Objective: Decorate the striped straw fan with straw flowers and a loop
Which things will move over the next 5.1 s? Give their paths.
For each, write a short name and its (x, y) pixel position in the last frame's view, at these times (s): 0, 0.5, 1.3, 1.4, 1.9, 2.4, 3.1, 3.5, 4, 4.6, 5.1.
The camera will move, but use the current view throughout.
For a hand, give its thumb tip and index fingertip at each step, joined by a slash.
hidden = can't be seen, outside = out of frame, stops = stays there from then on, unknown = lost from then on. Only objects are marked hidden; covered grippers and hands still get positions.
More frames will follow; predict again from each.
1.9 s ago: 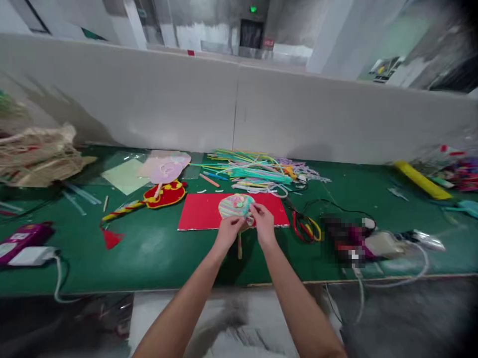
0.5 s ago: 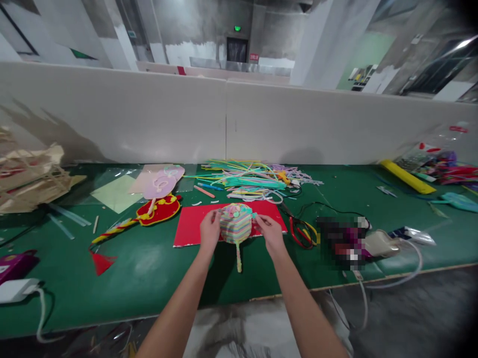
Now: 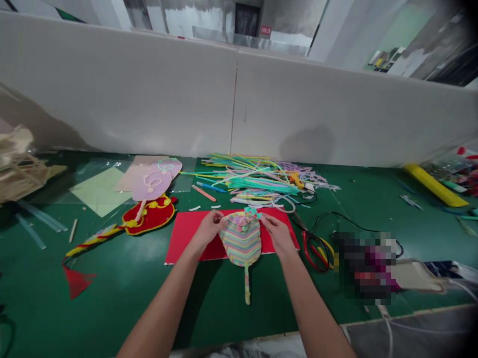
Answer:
teal straw flower decoration: (252, 212) (256, 217) (232, 220) (232, 221) (232, 221) (229, 220) (227, 224) (222, 230) stops
left hand: (230, 221)/(225, 219) (227, 220)/(228, 223) (226, 222)/(228, 221) (227, 223)/(228, 222) (227, 223)/(227, 222) (218, 215)/(222, 222) (218, 217)/(223, 223) (220, 224)/(224, 223) (219, 224)/(223, 224) (223, 231)/(226, 224) (218, 227)/(222, 221)
right hand: (261, 218)/(262, 215) (264, 222)/(263, 222) (236, 218)/(236, 219) (236, 218)/(236, 220) (235, 219)/(237, 220) (236, 217)/(237, 218) (235, 219)/(235, 220) (228, 224)/(228, 222) (244, 203)/(246, 205) (259, 242)/(262, 239) (259, 244)/(263, 242)

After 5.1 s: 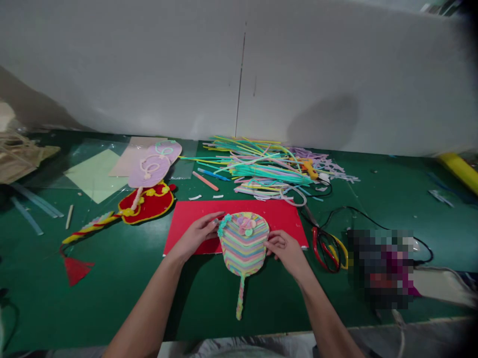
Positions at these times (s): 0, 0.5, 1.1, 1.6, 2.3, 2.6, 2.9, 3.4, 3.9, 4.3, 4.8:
striped pastel straw fan: (245, 244) (245, 244) (245, 243) (248, 233) (242, 243) stops
teal straw flower decoration: (224, 225) (225, 223) (226, 222) (226, 209) (223, 221) (222, 221) (237, 236) (241, 242) (241, 242) (244, 208) (242, 211)
left hand: (219, 222)/(224, 214) (225, 228)/(227, 216) (224, 227)/(225, 215) (226, 219)/(225, 209) (222, 228)/(219, 222) (220, 230)/(221, 222) (228, 241)/(233, 236) (224, 240)/(226, 236) (231, 242)/(232, 240) (236, 207)/(235, 207) (234, 208)/(234, 211)
right hand: (264, 242)/(269, 239) (264, 242)/(269, 240) (268, 236)/(268, 237) (268, 225)/(269, 226) (258, 236)/(263, 238) (258, 236)/(263, 238) (259, 237)/(262, 237) (267, 239)/(266, 238) (252, 244)/(251, 242) (252, 209)/(252, 210) (251, 211)/(250, 212)

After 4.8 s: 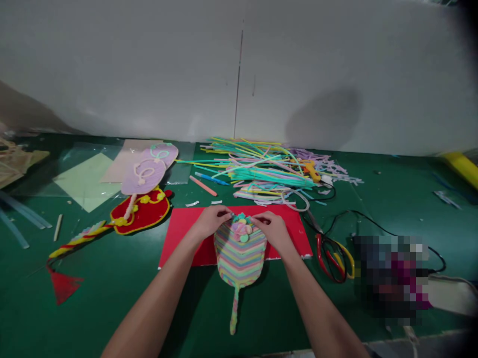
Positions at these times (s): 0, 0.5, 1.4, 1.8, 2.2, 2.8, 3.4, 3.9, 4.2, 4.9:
left hand: (233, 216)/(234, 219) (236, 220)/(234, 219) (238, 224)/(234, 224) (238, 225)/(233, 222) (235, 219)/(236, 220) (236, 223)/(237, 223) (160, 206)/(164, 203) (166, 209)/(169, 204) (159, 214)/(161, 202) (171, 211)/(175, 203)
right hand: (252, 219)/(251, 220) (252, 221)/(252, 221) (253, 226)/(255, 224) (252, 226)/(254, 224) (255, 223)/(255, 224) (252, 226)/(253, 226) (270, 216)/(271, 217) (262, 209)/(261, 203) (265, 202)/(261, 195) (295, 200)/(297, 202)

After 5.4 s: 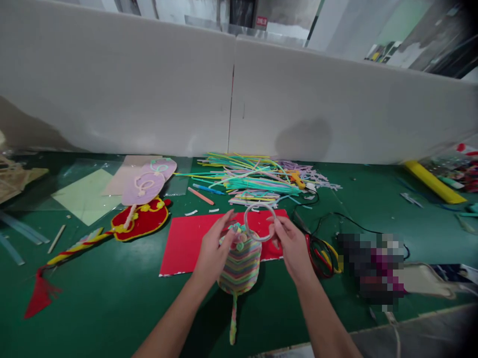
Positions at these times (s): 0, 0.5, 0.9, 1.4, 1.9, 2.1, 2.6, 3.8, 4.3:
thin white tape roll: (260, 223) (259, 232) (258, 231) (258, 232) (261, 231) (267, 233) (277, 244) (268, 261) (284, 263)
left hand: (234, 228)/(235, 213) (251, 238)/(255, 235) (255, 246)/(260, 229) (257, 243)/(262, 227) (256, 244)/(261, 240) (264, 254)/(274, 242) (271, 264)/(283, 267) (271, 323)/(278, 307) (284, 320)/(283, 308)
right hand: (275, 222)/(269, 221) (275, 229)/(269, 236) (270, 233)/(265, 235) (267, 234)/(263, 236) (271, 230)/(265, 234) (276, 229)/(271, 233) (286, 234)/(281, 238) (284, 271)/(275, 268) (311, 285)/(299, 281)

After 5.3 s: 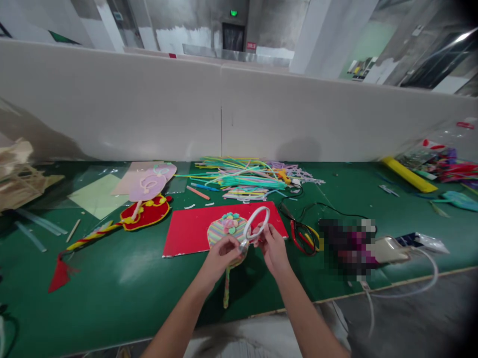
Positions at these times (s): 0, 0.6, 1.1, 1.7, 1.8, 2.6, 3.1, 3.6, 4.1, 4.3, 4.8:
thin white tape roll: (257, 224) (258, 224) (257, 228) (262, 233) (265, 233) (276, 215) stops
short white tape strip: hidden hidden hidden hidden hidden (232, 220) (239, 222) (239, 220) (249, 219) (255, 212) (248, 190)
left hand: (245, 250)/(239, 252) (233, 242)/(228, 228) (239, 241)/(241, 239) (242, 244)/(245, 247) (242, 243)/(245, 246) (220, 226)/(231, 217) (228, 232)/(238, 222) (232, 232)/(239, 221) (227, 225)/(232, 221) (220, 208)/(223, 208) (223, 206)/(223, 207)
right hand: (265, 225)/(259, 227) (266, 228)/(263, 232) (264, 231)/(261, 235) (253, 243)/(255, 243) (256, 244)/(257, 247) (272, 221)/(270, 219) (247, 227)/(246, 227) (246, 224)/(244, 226) (255, 220)/(255, 223) (261, 213)/(259, 216) (248, 203)/(251, 194)

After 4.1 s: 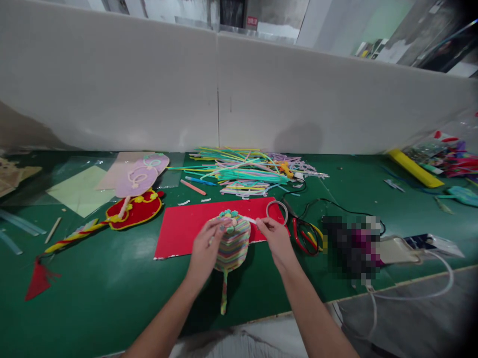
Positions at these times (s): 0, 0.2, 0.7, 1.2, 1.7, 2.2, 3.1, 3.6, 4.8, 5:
short white tape strip: (249, 220) (256, 212) (248, 187) (246, 187) (246, 183) (248, 185) (247, 188) (230, 208) stops
left hand: (224, 228)/(230, 223) (217, 207)/(220, 207) (220, 203)/(220, 204) (224, 212)/(223, 211) (229, 208)/(230, 204) (227, 208)/(226, 213) (228, 207)/(229, 210) stops
right hand: (257, 221)/(255, 224) (263, 212)/(260, 215) (248, 201)/(251, 190) (242, 205)/(246, 192) (241, 202)/(250, 185) (239, 207)/(250, 187) (240, 208)/(249, 191) (236, 212)/(237, 212) stops

